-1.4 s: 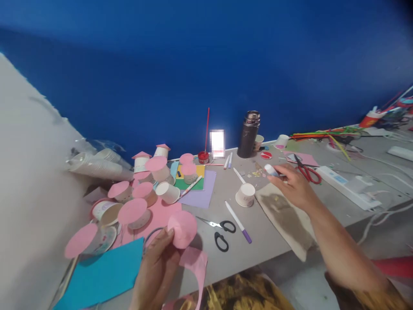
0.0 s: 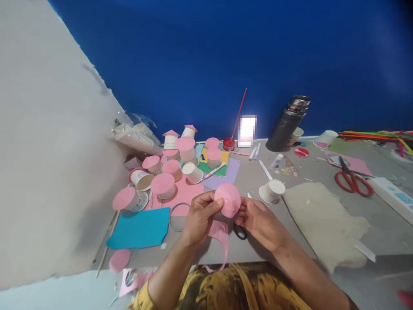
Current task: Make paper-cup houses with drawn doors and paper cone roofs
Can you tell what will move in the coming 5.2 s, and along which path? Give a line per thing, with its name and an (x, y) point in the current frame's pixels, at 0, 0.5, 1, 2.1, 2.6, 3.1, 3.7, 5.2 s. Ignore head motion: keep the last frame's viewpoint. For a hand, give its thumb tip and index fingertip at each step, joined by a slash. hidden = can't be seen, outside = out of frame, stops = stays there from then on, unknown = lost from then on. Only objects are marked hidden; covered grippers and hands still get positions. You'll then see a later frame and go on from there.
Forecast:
pink paper cone roof: (227, 200) (205, 202) (215, 219) (213, 199) (219, 194) stops
white paper cup with drawn purple door and window: (272, 191) (272, 191) (248, 186) (243, 192) (243, 192) (244, 191) (246, 204) (245, 218)
white and blue glue stick: (277, 160) (277, 160) (277, 160) (277, 160) (274, 168) (269, 180) (265, 190) (259, 191)
left hand: (226, 200)/(222, 206) (201, 201)/(201, 198) (211, 216)/(211, 214) (197, 203)/(209, 201) (212, 196)/(212, 181) (240, 196)/(240, 184) (247, 214)/(249, 196) (249, 231)/(247, 209)
right hand: (245, 201)/(231, 204) (286, 199)/(299, 185) (256, 186)/(256, 176) (294, 158)/(291, 154) (270, 155)/(270, 157) (269, 181)/(266, 180) (267, 188)/(266, 187) (257, 191)/(258, 193)

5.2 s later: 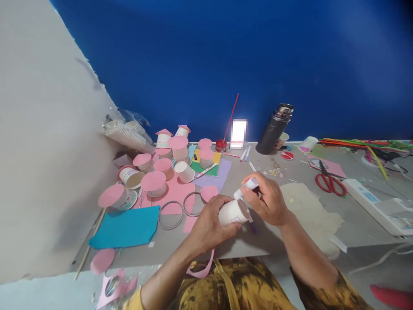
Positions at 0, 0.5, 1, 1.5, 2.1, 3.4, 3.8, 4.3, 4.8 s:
white paper cup with drawn purple door and window: (232, 214) (228, 219) (231, 229) (234, 237) (227, 225) (222, 219) (221, 217) (229, 217) (225, 215)
white and blue glue stick: (246, 188) (257, 211) (264, 206) (252, 205) (250, 200) (258, 208) (256, 217) (247, 212) (258, 209)
left hand: (236, 226)/(235, 206) (236, 224)/(234, 213) (231, 229)/(241, 223) (234, 233)/(245, 230) (229, 230)/(236, 218) (226, 226)/(227, 206) (230, 221)/(227, 203) (221, 224)/(231, 206) (225, 220)/(223, 203)
right hand: (244, 186)/(245, 189) (253, 211)/(253, 213) (264, 209)/(261, 208) (252, 205)/(250, 204) (246, 194)/(250, 200) (260, 212)/(255, 206) (259, 224)/(251, 217) (255, 215)/(243, 212) (262, 211)/(254, 208)

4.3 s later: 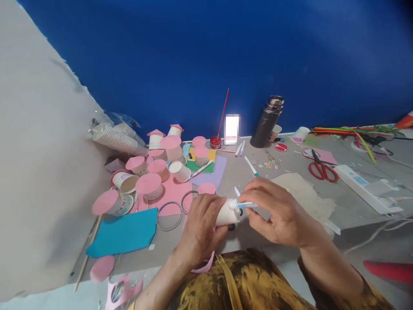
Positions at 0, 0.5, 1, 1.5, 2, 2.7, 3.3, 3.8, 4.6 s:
pink paper cone roof: (206, 189) (206, 189) (206, 189) (206, 189) (206, 189) (212, 195) (202, 193) (201, 194) (200, 196)
white paper cup with drawn purple door and window: (226, 213) (221, 211) (195, 215) (185, 207) (234, 178) stops
white and blue glue stick: (244, 206) (255, 202) (256, 176) (242, 184) (265, 180) (256, 187) (219, 190) (211, 190) (215, 190)
left hand: (220, 221)/(228, 202) (223, 217)/(220, 200) (203, 218)/(195, 204) (189, 208)/(185, 197) (238, 182)/(233, 170) (203, 188)/(201, 192) (200, 189)/(194, 198) unknown
right hand: (252, 208)/(239, 207) (258, 204)/(250, 202) (257, 178)/(253, 172) (242, 184)/(242, 184) (266, 182)/(265, 181) (260, 187)/(257, 185) (215, 191)/(215, 187) (209, 191)/(208, 187) (211, 189)/(212, 188)

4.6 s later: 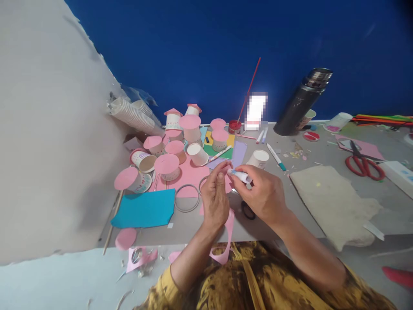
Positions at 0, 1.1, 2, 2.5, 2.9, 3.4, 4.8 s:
pink paper cone roof: (226, 180) (228, 178) (228, 180) (227, 193) (233, 194) (231, 189) (231, 190)
white and blue glue stick: (240, 176) (242, 187) (241, 185) (246, 195) (254, 185) (251, 184) (256, 192)
left hand: (222, 171)/(228, 162) (229, 190)/(219, 161) (227, 192)/(221, 164) (217, 165)/(234, 169) (235, 193)/(241, 182) (227, 189)/(236, 176) (226, 195)/(228, 171)
right hand: (235, 174)/(236, 173) (236, 187)/(235, 185) (238, 184)/(236, 183) (246, 193)/(238, 196) (250, 189)/(243, 183) (247, 183)/(246, 182) (247, 192)/(248, 191)

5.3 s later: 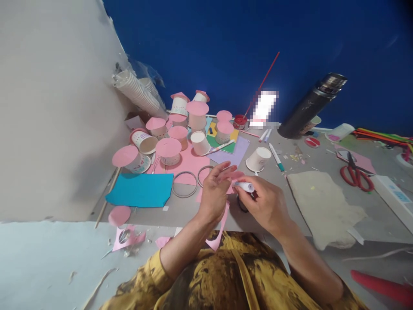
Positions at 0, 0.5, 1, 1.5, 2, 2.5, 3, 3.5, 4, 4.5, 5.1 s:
pink paper cone roof: (231, 179) (227, 179) (229, 181) (228, 180) (225, 183) (227, 184) (226, 175) (241, 153) (275, 141) (268, 153) (263, 149)
white paper cup with drawn purple door and window: (259, 159) (259, 159) (259, 159) (259, 159) (259, 159) (259, 159) (259, 159) (259, 159) (259, 159) (261, 166) (275, 164)
white and blue glue stick: (245, 186) (248, 187) (238, 189) (236, 183) (231, 191) (239, 181) (261, 181) (303, 173) (284, 172) (290, 173) (301, 175)
left hand: (233, 181)/(229, 164) (229, 179)/(230, 165) (228, 171)/(235, 171) (221, 165)/(237, 170) (215, 165)/(238, 173) (215, 167)/(237, 169) (220, 165)/(232, 162) (239, 132)/(250, 141) (282, 142)/(281, 135) (265, 163)/(274, 152) (283, 152)/(283, 139)
right hand: (239, 186)/(237, 183) (241, 188)/(239, 190) (233, 189)/(232, 186) (230, 185)/(230, 180) (227, 191)/(223, 188) (231, 183)/(228, 176) (247, 184)/(244, 179) (291, 173)/(294, 181) (280, 175)/(278, 171) (269, 168)/(271, 159) (271, 169)/(264, 167)

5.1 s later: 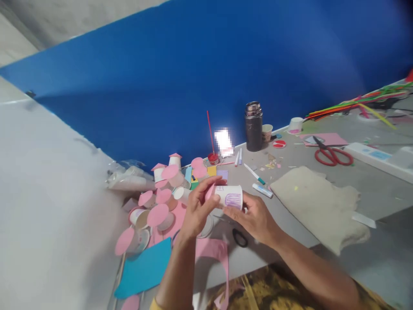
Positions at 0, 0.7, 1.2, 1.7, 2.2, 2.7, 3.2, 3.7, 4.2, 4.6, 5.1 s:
pink paper cone roof: (210, 193) (200, 202) (213, 193) (214, 192) (217, 177) (191, 161) (217, 176) (213, 168) (196, 173) (217, 172) (198, 187)
white paper cup with drawn purple door and window: (229, 197) (217, 205) (228, 204) (228, 204) (227, 194) (200, 179) (223, 202) (218, 191) (211, 185) (222, 190) (215, 199)
left hand: (219, 193)/(222, 178) (172, 195)/(200, 177) (200, 191)/(209, 178) (209, 191)/(209, 180) (220, 197)/(218, 178) (187, 183)/(202, 168) (208, 204)/(223, 182) (204, 193)/(219, 177) (210, 189)/(203, 174) (204, 194)/(195, 176) (186, 177)/(199, 167)
right hand: (224, 205)/(224, 204) (214, 214)/(214, 212) (232, 192)/(225, 197) (232, 193)/(223, 197) (235, 180)/(225, 182) (227, 195)/(227, 194) (230, 165)/(202, 156) (236, 158)/(213, 156) (225, 193)/(223, 198) (230, 189)/(230, 192) (224, 186)/(229, 193)

